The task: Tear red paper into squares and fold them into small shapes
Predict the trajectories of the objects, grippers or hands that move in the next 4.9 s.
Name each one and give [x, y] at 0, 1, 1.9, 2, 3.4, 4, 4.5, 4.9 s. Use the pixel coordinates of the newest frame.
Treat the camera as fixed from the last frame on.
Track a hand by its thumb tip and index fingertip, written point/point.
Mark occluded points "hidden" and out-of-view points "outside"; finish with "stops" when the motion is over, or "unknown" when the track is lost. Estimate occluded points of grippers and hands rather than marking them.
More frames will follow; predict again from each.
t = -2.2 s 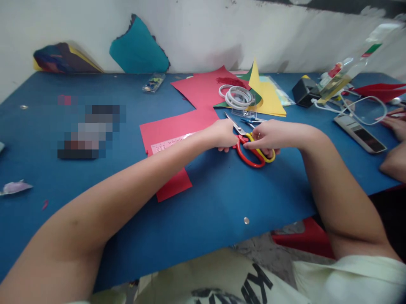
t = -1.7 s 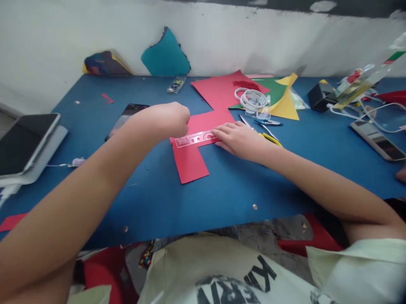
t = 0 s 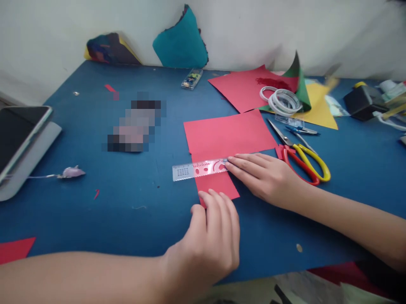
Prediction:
clear plastic stencil ruler: [216, 166] [224, 168] [229, 165] [229, 165] [230, 164] stops
left hand: [226, 222]/[227, 200] [225, 211]/[216, 202] [229, 198]/[209, 179] [229, 198]/[209, 179] [226, 200]/[209, 180] [228, 198]/[209, 178] [232, 219]/[237, 200] [224, 197]/[223, 178]
right hand: [242, 175]/[226, 167] [246, 169]/[236, 162] [255, 165]/[247, 159] [255, 164]/[247, 159] [255, 163]/[246, 158] [255, 162]/[247, 158] [263, 168]/[249, 161] [259, 174]/[250, 165]

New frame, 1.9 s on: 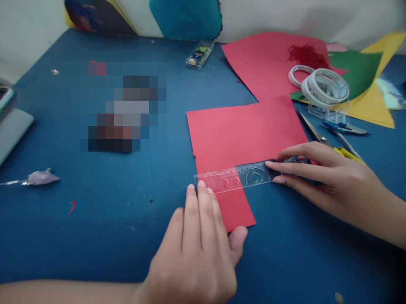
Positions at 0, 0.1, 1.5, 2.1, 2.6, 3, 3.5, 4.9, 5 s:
L-shaped red paper sheet: [233, 144] [233, 144] [233, 144] [233, 144] [233, 144] [233, 144] [235, 133] [222, 183] [225, 186]
clear plastic stencil ruler: [246, 176] [246, 176] [248, 174] [248, 175] [251, 170] [256, 175] outside [268, 151] [266, 150]
left hand: [246, 227]/[218, 195] [245, 227]/[218, 196] [241, 229]/[217, 197] [245, 228]/[218, 195] [248, 256]/[255, 230] [238, 224]/[237, 195] [227, 190]/[234, 183] [211, 295]/[216, 258] [254, 286]/[241, 263]
right hand: [281, 176]/[270, 168] [281, 176]/[271, 168] [282, 174]/[270, 167] [283, 174]/[270, 167] [295, 185]/[274, 171] [295, 198]/[279, 181] [297, 282]/[298, 270] [316, 172]/[318, 161] [316, 172]/[312, 163]

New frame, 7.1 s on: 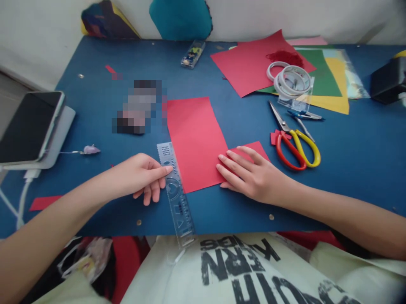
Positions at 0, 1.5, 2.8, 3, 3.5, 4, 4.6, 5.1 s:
clear plastic stencil ruler: [176, 193] [179, 199] [180, 211] stops
left hand: [179, 172]/[163, 187] [180, 203]/[178, 168] [178, 215]/[179, 180] stops
right hand: [223, 184]/[219, 168] [226, 180]/[221, 170] [226, 180]/[221, 170] [226, 180]/[220, 171] [226, 180]/[220, 170] [227, 180]/[221, 170] [227, 179]/[220, 170] [208, 179]/[200, 173]

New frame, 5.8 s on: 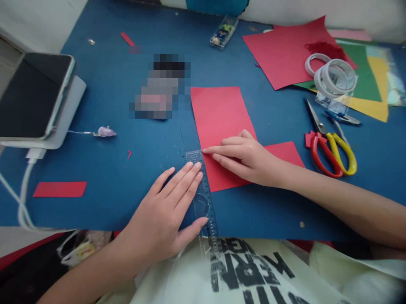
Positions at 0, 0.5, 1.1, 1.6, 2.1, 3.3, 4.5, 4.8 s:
clear plastic stencil ruler: [204, 206] [203, 203] [202, 205] [196, 218] [221, 235] [258, 181] [248, 147] [246, 147]
left hand: [203, 214]/[205, 176] [204, 214]/[204, 175] [201, 215]/[204, 177] [193, 232]/[202, 216] [223, 268]/[242, 251] [225, 203]/[236, 185] [203, 171]/[208, 156] [207, 173]/[209, 159]
right hand: [217, 156]/[204, 154] [216, 156]/[204, 153] [221, 152]/[207, 149] [268, 150]/[251, 151] [281, 155]/[260, 159] [286, 173]/[265, 170] [268, 149]/[259, 138] [270, 148]/[259, 138]

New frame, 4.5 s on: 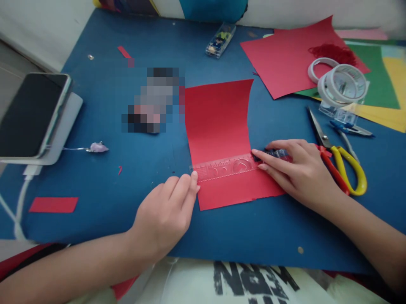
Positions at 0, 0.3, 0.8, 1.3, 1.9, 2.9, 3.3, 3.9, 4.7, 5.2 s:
L-shaped red paper sheet: [223, 150] [223, 150] [223, 150] [223, 150] [223, 150] [223, 150] [230, 162] [231, 175] [230, 162] [225, 141]
clear plastic stencil ruler: [241, 165] [240, 164] [240, 164] [240, 164] [240, 164] [240, 163] [246, 178] [238, 214] [235, 217] [269, 197]
left hand: [193, 189]/[198, 175] [197, 191]/[199, 177] [197, 191]/[199, 175] [198, 190]/[200, 175] [196, 191]/[199, 175] [196, 191]/[199, 175] [207, 190]/[201, 167] [209, 200]/[214, 181] [221, 213]/[211, 189] [226, 181]/[227, 181]
right hand: [265, 165]/[254, 153] [266, 164]/[255, 153] [266, 165]/[255, 153] [266, 165]/[255, 153] [267, 165]/[255, 154] [265, 165]/[257, 152] [264, 185]/[263, 180] [258, 157]/[254, 133] [264, 130]/[258, 132] [253, 134]/[245, 112]

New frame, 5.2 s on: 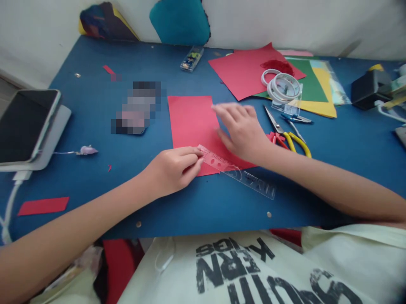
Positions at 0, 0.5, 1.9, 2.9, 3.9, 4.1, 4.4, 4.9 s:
clear plastic stencil ruler: [235, 171] [207, 188] [206, 184] [206, 184] [206, 185] [205, 186] [204, 185] [203, 192]
left hand: [201, 163]/[203, 166] [202, 166]/[206, 148] [205, 179]/[205, 148] [204, 180]/[204, 149] [205, 178]/[204, 148] [203, 178]/[203, 149] [204, 178]/[204, 148] [206, 181]/[200, 153]
right hand: [219, 127]/[211, 111] [224, 171]/[209, 159] unknown

